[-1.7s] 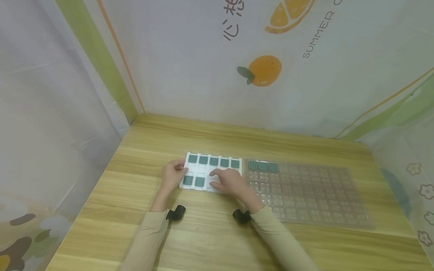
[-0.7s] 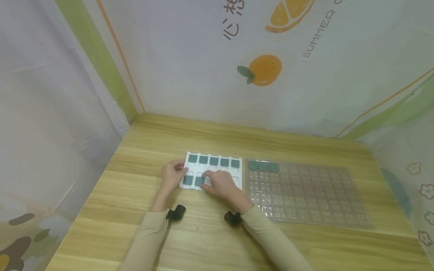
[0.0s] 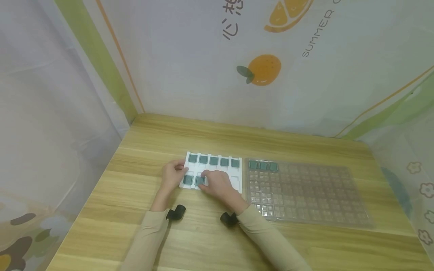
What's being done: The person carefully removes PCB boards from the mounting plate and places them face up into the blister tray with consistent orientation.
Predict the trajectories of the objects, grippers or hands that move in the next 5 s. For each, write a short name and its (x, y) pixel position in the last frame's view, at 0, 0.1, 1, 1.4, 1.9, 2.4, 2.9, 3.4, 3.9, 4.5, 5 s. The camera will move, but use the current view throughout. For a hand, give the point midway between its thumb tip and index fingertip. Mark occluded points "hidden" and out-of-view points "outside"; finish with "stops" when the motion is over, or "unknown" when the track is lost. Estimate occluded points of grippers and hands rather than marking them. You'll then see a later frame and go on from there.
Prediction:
small green square PCB: (199, 181) (199, 181) (201, 179) (208, 177) (216, 175) (229, 172) (245, 171) (253, 171) stops
right hand: (197, 181) (197, 181) (198, 180) (205, 178) (214, 176) (226, 174) (241, 173) (251, 173) (252, 174) (252, 175) (248, 173)

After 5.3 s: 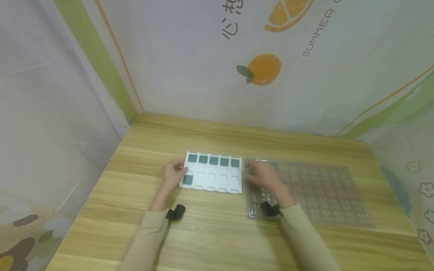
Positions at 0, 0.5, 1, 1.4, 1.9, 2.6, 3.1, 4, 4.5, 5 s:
small green square PCB: (188, 179) (188, 179) (188, 179) (188, 179) (188, 179) (188, 179) (188, 179) (188, 178) (195, 177) (204, 175)
right hand: (241, 172) (231, 172) (219, 173) (210, 174) (197, 176) (187, 180) (186, 180) (186, 180) (193, 178) (202, 176)

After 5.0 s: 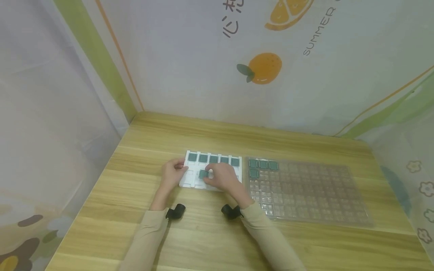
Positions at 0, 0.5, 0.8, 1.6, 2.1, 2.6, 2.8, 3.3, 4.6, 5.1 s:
small green square PCB: (204, 175) (213, 173) (220, 171) (238, 172) (250, 174) (260, 174) (262, 174) (265, 174) hidden hidden
right hand: (202, 175) (211, 174) (218, 173) (235, 174) (247, 176) (259, 176) (261, 176) (265, 175) (252, 167) (244, 163)

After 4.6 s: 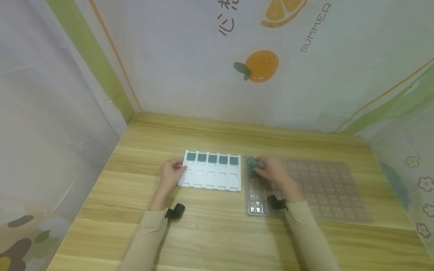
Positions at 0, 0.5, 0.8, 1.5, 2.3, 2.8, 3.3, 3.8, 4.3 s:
small green square PCB: (234, 160) (234, 160) (234, 160) (234, 160) (234, 160) (234, 159) (237, 159) (248, 160) (261, 162)
right hand: (251, 166) (243, 162) (238, 161) (232, 161) (232, 161) (232, 161) (235, 160) (244, 162) (257, 164)

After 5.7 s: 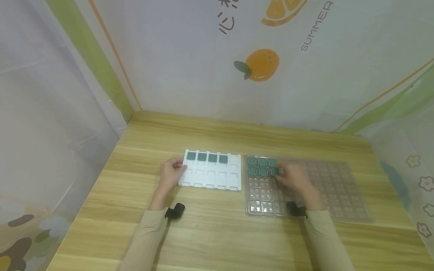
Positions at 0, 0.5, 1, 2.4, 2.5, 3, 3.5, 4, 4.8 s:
right hand: (274, 173) (274, 173) (267, 169) (240, 162) (237, 161) (228, 160) (221, 159) stops

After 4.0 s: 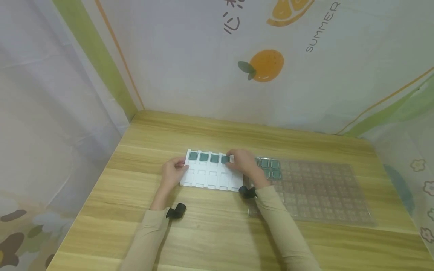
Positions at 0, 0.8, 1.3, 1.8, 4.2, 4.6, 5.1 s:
small green square PCB: (225, 159) (225, 159) (226, 158) (231, 158) (257, 180) stops
right hand: (223, 160) (223, 160) (224, 159) (228, 160) (254, 182) stops

